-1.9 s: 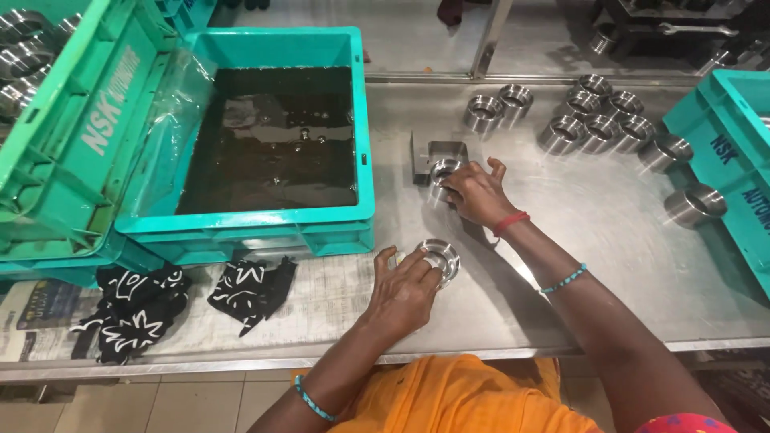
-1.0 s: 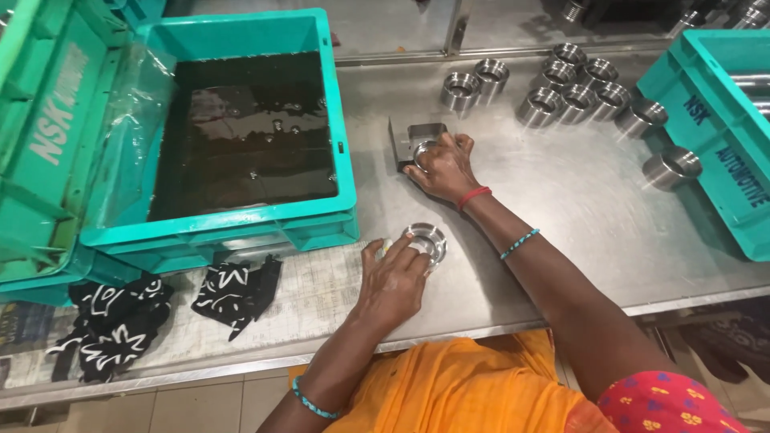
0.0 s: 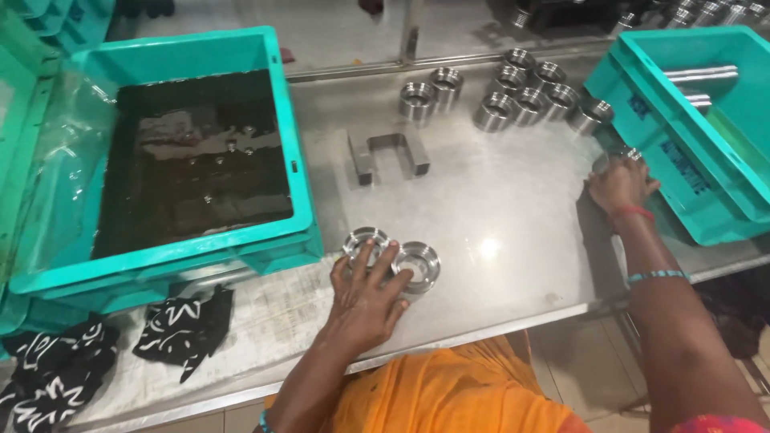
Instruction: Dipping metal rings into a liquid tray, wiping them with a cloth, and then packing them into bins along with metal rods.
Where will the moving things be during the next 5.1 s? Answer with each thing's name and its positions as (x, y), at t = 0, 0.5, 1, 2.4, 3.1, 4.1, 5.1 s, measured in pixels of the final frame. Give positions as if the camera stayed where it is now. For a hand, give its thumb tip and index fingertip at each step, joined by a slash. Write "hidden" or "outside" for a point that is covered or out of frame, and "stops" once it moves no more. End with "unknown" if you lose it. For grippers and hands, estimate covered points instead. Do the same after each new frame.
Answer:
shiny steel ring: (413, 267) (413, 267) (413, 267) (420, 287) stops
shiny steel ring: (618, 166) (426, 202) (394, 161) (343, 227) stops
shiny steel ring: (417, 100) (417, 100) (417, 100) (415, 96) (437, 118) (390, 165) (388, 145)
shiny steel ring: (445, 87) (445, 87) (445, 87) (445, 87) (458, 99) (490, 175) (490, 175)
left hand: (402, 304)/(409, 272) (411, 308)/(400, 288) (412, 309)/(402, 287) (419, 317)/(409, 297) (416, 320)/(407, 298) (416, 312)/(407, 288) (417, 313)/(407, 290)
right hand: (592, 176)/(609, 158) (434, 224)/(423, 211) (402, 177)/(389, 167) (405, 120)/(401, 105) (442, 138)/(444, 124) (396, 191)/(398, 185) (372, 177)/(390, 157)

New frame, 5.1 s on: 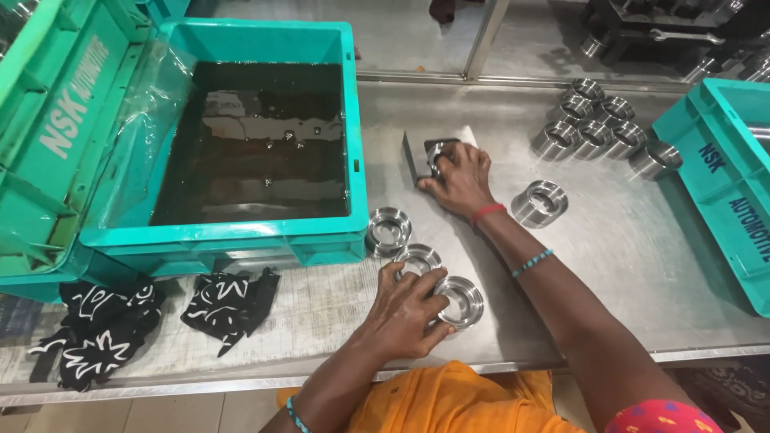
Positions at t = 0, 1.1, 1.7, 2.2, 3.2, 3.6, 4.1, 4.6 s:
shiny steel ring: (443, 158) (436, 232) (436, 232) (436, 232) (446, 233) (491, 281) stops
shiny steel ring: (540, 203) (532, 203) (451, 149) (449, 142) (386, 178) stops
shiny steel ring: (615, 112) (615, 112) (615, 112) (615, 112) (615, 112) (615, 112) (615, 112) (629, 100)
shiny steel ring: (624, 140) (624, 140) (624, 140) (624, 140) (624, 140) (624, 140) (624, 140) (636, 129)
left hand: (450, 331)/(443, 306) (450, 329)/(445, 292) (450, 329)/(447, 291) (450, 329)/(447, 292) (447, 327)/(448, 293) (446, 330)/(448, 298) (445, 322)/(442, 280) (426, 303)/(420, 275)
right hand: (419, 186)/(439, 170) (521, 216)/(523, 206) (448, 167)/(446, 157) (427, 157)/(443, 154) (449, 228)/(444, 212) (492, 272)/(484, 260) (549, 136)/(558, 122) (563, 113)/(582, 89)

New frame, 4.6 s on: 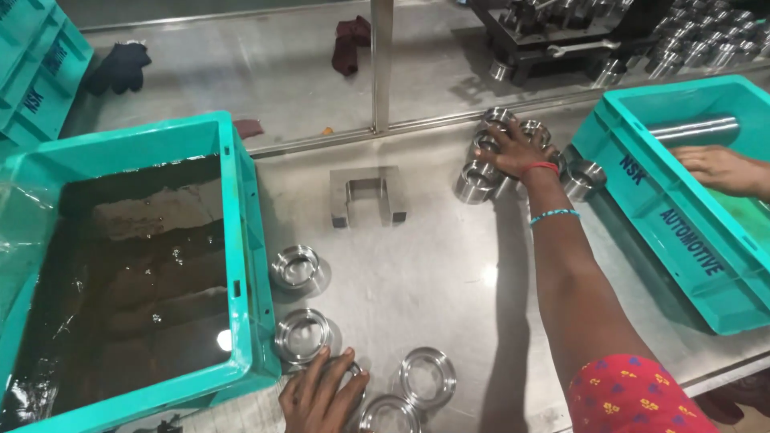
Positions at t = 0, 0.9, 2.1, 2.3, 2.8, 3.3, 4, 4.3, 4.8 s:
shiny steel ring: (426, 376) (426, 376) (426, 376) (426, 376) (426, 376) (443, 405) outside stops
shiny steel ring: (478, 180) (480, 282) (365, 210) (365, 210) (366, 238) (418, 343) (441, 367) stops
shiny steel ring: (487, 147) (486, 241) (485, 270) (485, 270) (485, 270) (485, 270) (417, 267) (374, 241) (368, 214)
shiny steel ring: (497, 120) (497, 214) (504, 237) stops
shiny steel ring: (508, 177) hidden (530, 304) stops
shiny steel ring: (533, 135) (540, 233) (544, 259) stops
shiny steel ring: (547, 161) (570, 270) (574, 304) stops
left hand: (369, 408)/(359, 373) outside/(361, 380) outside/(367, 385) stops
right hand: (475, 157)/(489, 127) (483, 269)/(490, 236) (371, 231)/(370, 224) (370, 232)/(368, 222) (356, 256)/(373, 242) (423, 380)/(428, 345) (429, 286)/(427, 276) (384, 261)/(381, 253) (377, 238)/(372, 227)

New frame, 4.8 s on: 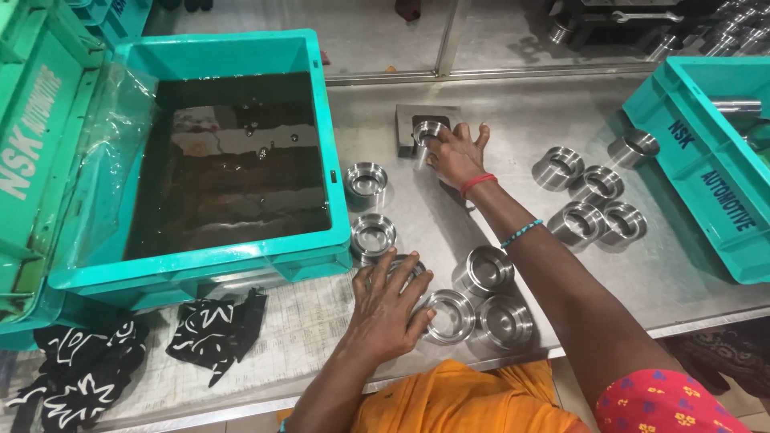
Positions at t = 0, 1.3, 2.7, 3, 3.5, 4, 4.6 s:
shiny steel ring: (430, 136) (436, 250) (436, 250) (463, 277) (485, 281) stops
shiny steel ring: (558, 168) (456, 178) (413, 206) (432, 233) (441, 253) stops
shiny steel ring: (576, 225) (576, 225) (576, 225) (576, 225) (584, 215) (467, 199) (433, 136)
right hand: (431, 162)/(427, 152) (459, 197)/(457, 191) (403, 235)/(416, 218) (438, 267)/(440, 251) (548, 212)/(564, 200) (463, 218)/(466, 207) (426, 157)/(431, 153)

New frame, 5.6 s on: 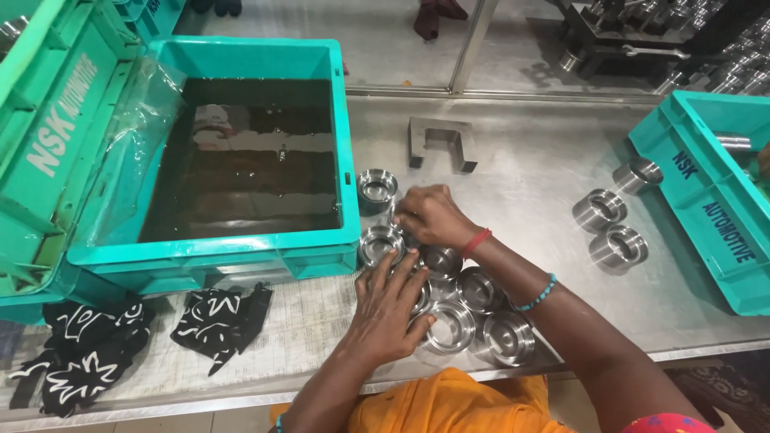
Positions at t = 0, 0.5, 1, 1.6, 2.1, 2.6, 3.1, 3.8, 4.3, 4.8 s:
shiny steel ring: (377, 190) (372, 200) (380, 209) stops
shiny steel ring: (598, 209) (598, 209) (598, 209) (595, 211) (559, 227) (558, 221) (558, 221) (559, 216) (485, 196) (440, 153)
shiny steel ring: (617, 247) (617, 247) (617, 247) (617, 248) (586, 263) (595, 256) stops
shiny steel ring: (636, 174) (636, 174) (636, 174) (627, 168) (508, 201) (444, 164) (443, 153) (501, 248) stops
right hand: (398, 224)/(399, 214) (374, 225)/(377, 214) (447, 199)/(445, 184) (589, 191)/(599, 175) (506, 221)/(499, 193) (446, 181)/(438, 168) (443, 168)/(434, 156) (520, 220)/(523, 218) (485, 218)/(487, 215) (440, 171)/(440, 168)

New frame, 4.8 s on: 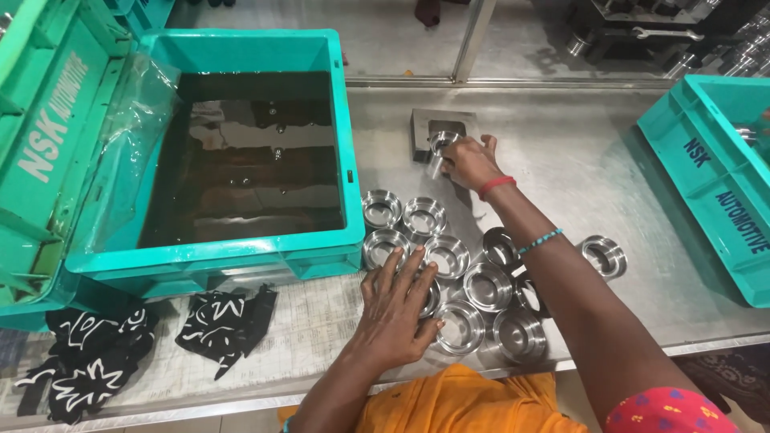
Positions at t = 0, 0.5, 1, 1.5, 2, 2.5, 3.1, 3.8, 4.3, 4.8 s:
shiny steel ring: (444, 150) (446, 160) (467, 227) stops
shiny steel ring: (600, 259) (600, 259) (600, 259) (594, 257) (456, 180) (447, 144) (455, 178) (519, 220) (507, 214) (512, 216)
right hand: (445, 168)/(444, 165) (447, 177)/(453, 176) (465, 255)/(467, 243) (570, 246)/(580, 252) (461, 191)/(460, 194) (454, 159)/(445, 159) (463, 190)/(461, 187) (504, 243)/(512, 230) (497, 266)/(498, 222) (459, 361)/(438, 295)

